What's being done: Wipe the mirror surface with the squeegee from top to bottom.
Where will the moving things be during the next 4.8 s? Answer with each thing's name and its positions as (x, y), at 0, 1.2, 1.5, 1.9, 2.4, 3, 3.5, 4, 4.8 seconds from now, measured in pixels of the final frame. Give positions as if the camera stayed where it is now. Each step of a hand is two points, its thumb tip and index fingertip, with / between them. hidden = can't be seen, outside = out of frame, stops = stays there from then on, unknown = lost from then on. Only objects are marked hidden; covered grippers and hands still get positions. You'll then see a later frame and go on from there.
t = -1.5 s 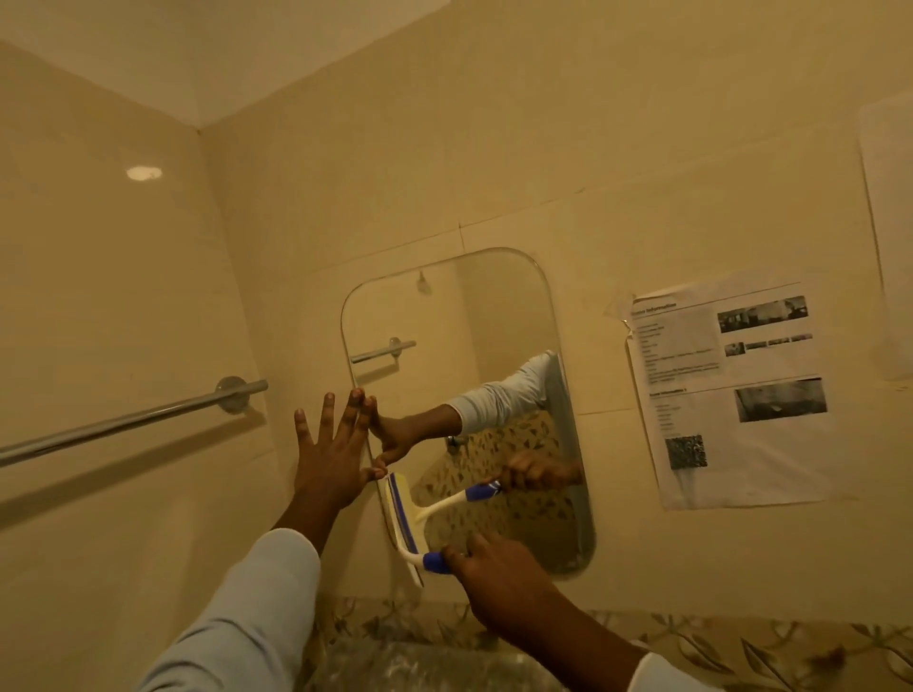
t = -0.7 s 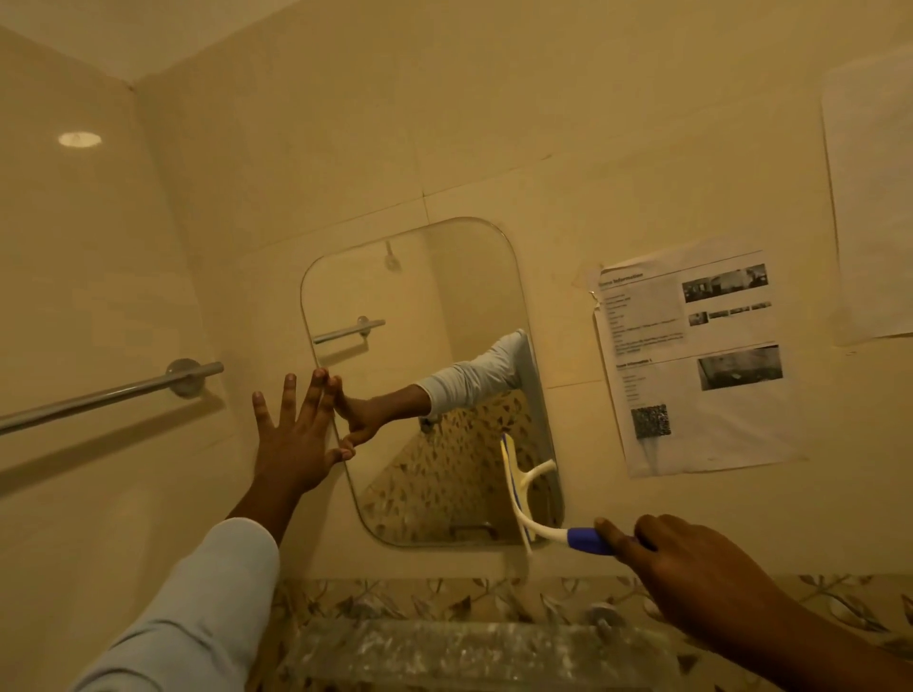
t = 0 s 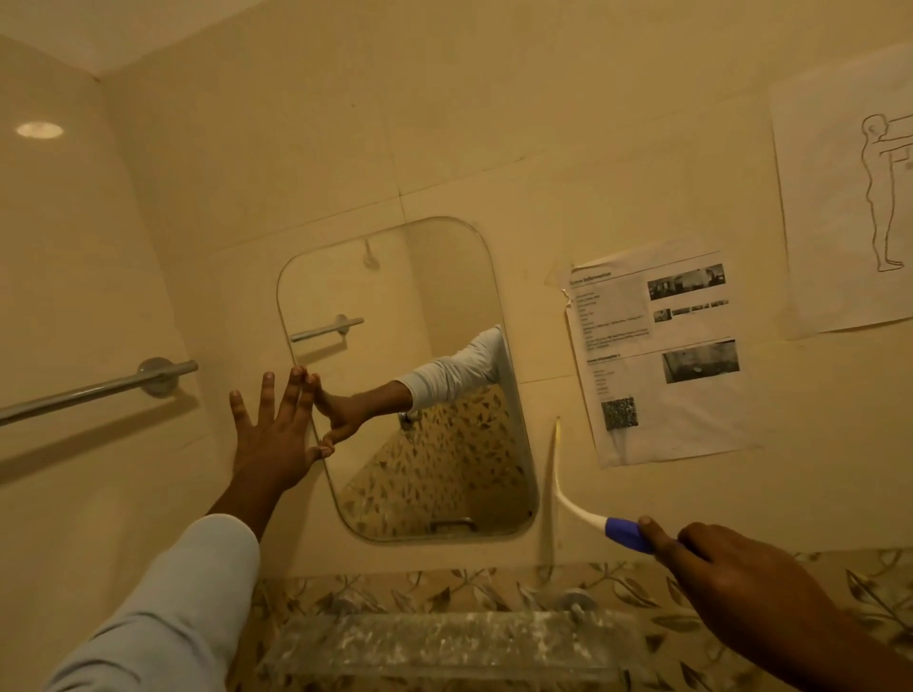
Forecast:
white squeegee with blue handle: (588, 517) (302, 314) (331, 315) (397, 317) (485, 332) (534, 377) (450, 391) (395, 359) (403, 287)
left hand: (335, 444)/(301, 376) outside (290, 609)/(177, 573) (304, 543)/(181, 476) (334, 547)/(232, 478) (424, 486)/(346, 426) (471, 444)/(470, 448) (408, 405)/(409, 416) (398, 317)/(385, 331)
right hand: (722, 655)/(663, 544) (357, 311)/(338, 287) (390, 313)/(366, 284) (467, 319)/(441, 290) (566, 352)/(536, 312) (615, 433)/(602, 402) (463, 501)/(450, 468) (519, 329)/(502, 281) (516, 326)/(500, 280)

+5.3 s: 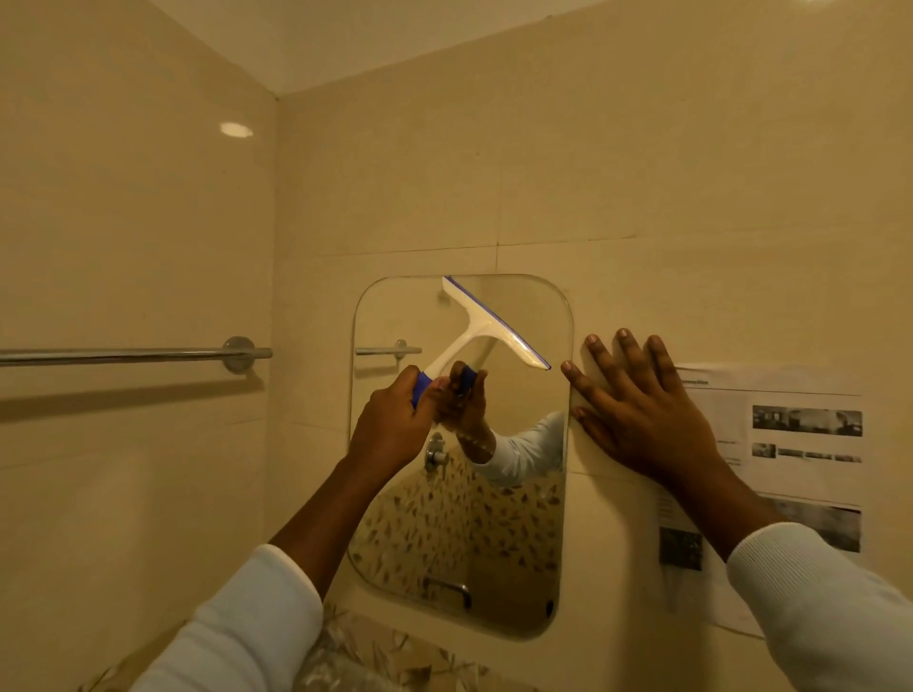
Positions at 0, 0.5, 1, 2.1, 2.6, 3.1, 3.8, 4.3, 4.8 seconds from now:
white squeegee with blue handle: (454, 348) (426, 393) (372, 475) (303, 535) (436, 381) (442, 466) (433, 580) (429, 652) (457, 429)
left hand: (442, 382)/(427, 388) (413, 430)/(397, 434) (355, 513)/(340, 524) (283, 578)/(277, 595) (444, 417)/(438, 438) (448, 515)/(441, 523) (437, 633)/(421, 651) outside (462, 480)/(468, 495)

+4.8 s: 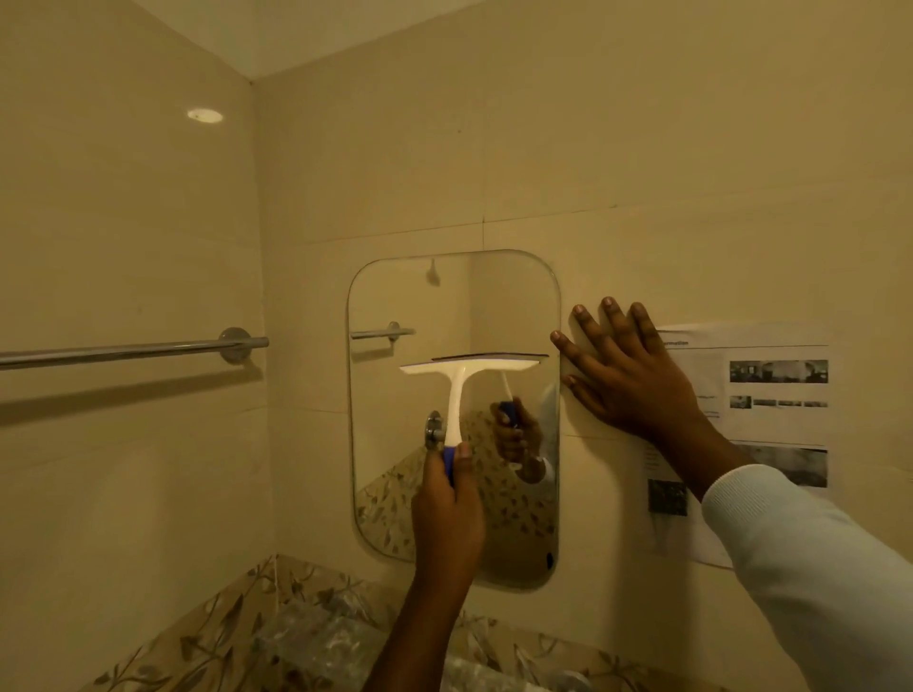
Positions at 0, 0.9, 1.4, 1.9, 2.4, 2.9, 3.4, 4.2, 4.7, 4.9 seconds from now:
white squeegee with blue handle: (455, 401) (477, 533) (474, 520) (471, 507) (468, 494) (465, 490) (462, 471) (464, 582) (424, 377) (440, 334)
left hand: (463, 448)/(469, 461) (478, 578)/(473, 600) unknown

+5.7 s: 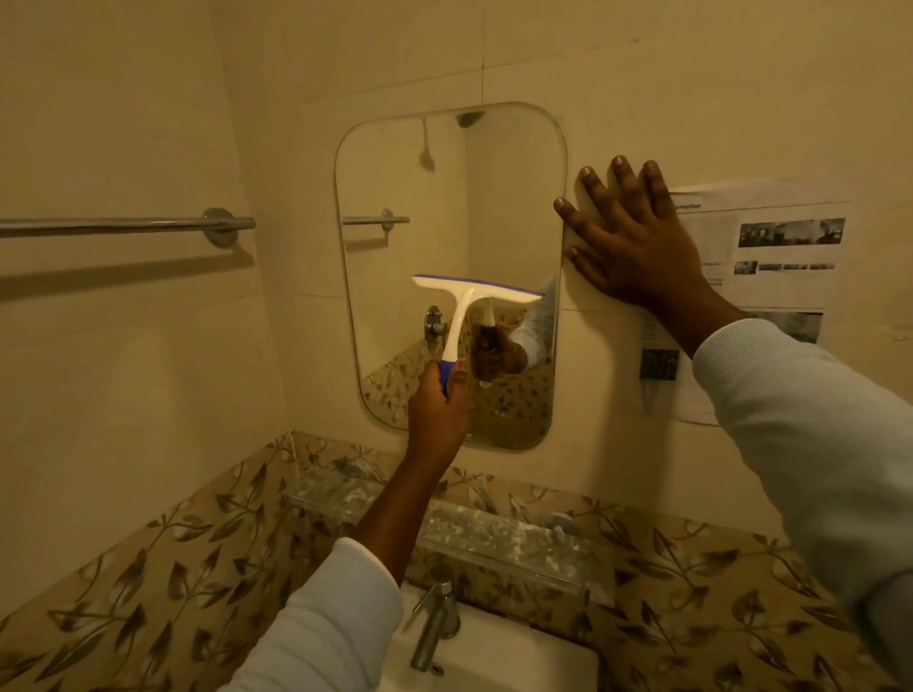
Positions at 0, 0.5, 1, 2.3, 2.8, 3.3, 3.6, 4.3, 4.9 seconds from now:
white squeegee with blue handle: (458, 320) (453, 398) (450, 463) (410, 201) (410, 333) (414, 409) (417, 445) (431, 412) (461, 440)
left hand: (459, 360)/(460, 372) (453, 442)/(452, 451) (449, 508)/(449, 512) (417, 238)/(418, 262) (414, 373)/(415, 387) (417, 451)/(415, 460) (415, 486)/(413, 488) (434, 455)/(436, 467) (462, 481)/(460, 491)

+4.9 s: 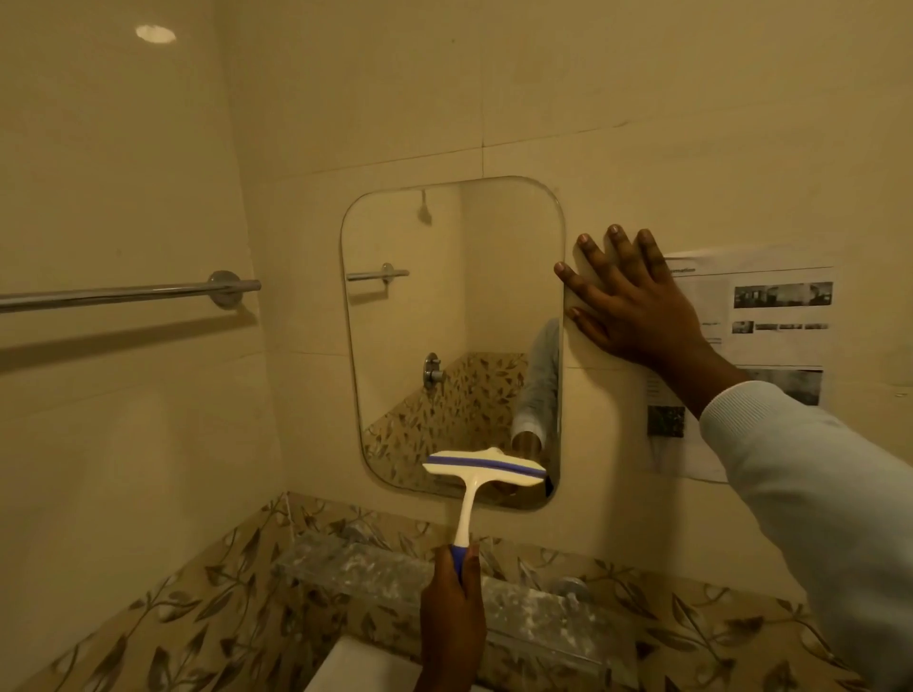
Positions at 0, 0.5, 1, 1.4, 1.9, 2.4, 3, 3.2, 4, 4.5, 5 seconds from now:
white squeegee with blue handle: (468, 502) (471, 547) (337, 253) (341, 233) (349, 355) (355, 471) (352, 518) (347, 431) (421, 308) (431, 445) (432, 509)
left hand: (470, 548)/(468, 558) (471, 585)/(467, 605) (341, 292)/(352, 322) (343, 262)/(350, 297) (351, 391)/(356, 417) (357, 508)/(363, 530) (353, 558)/(359, 575) (354, 479)/(364, 499) (430, 345)/(430, 367) (437, 487)/(437, 498) (433, 551)/(431, 565)

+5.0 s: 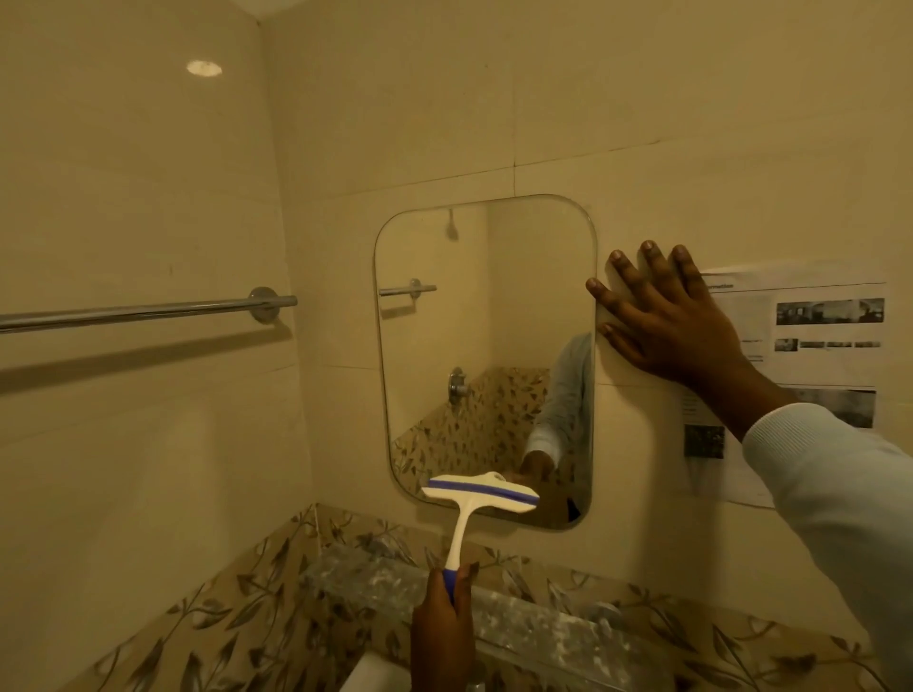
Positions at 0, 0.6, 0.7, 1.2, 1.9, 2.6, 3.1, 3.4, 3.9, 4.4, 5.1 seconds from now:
white squeegee with blue handle: (461, 525) (459, 549) (451, 536) (401, 428) (377, 295) (460, 260) (562, 257) (620, 275) (401, 357) (422, 356) (570, 365)
left hand: (461, 569)/(459, 583) outside (434, 684)/(436, 683) (417, 476)/(433, 471) (400, 427)/(401, 410) (410, 472)/(388, 425) (406, 474)/(387, 425) (393, 479)/(387, 426) (388, 478)/(385, 424) (382, 484)/(386, 425) (397, 489)/(386, 429)
right hand: (607, 325)/(600, 271) (606, 325)/(601, 270) (607, 325)/(600, 270) (559, 349)/(560, 319) (430, 307)/(426, 284) (521, 263)/(503, 230) (641, 270)/(620, 227) (711, 300)/(690, 243) (465, 374)/(436, 327) (483, 376)/(455, 332) (656, 395)/(626, 340)

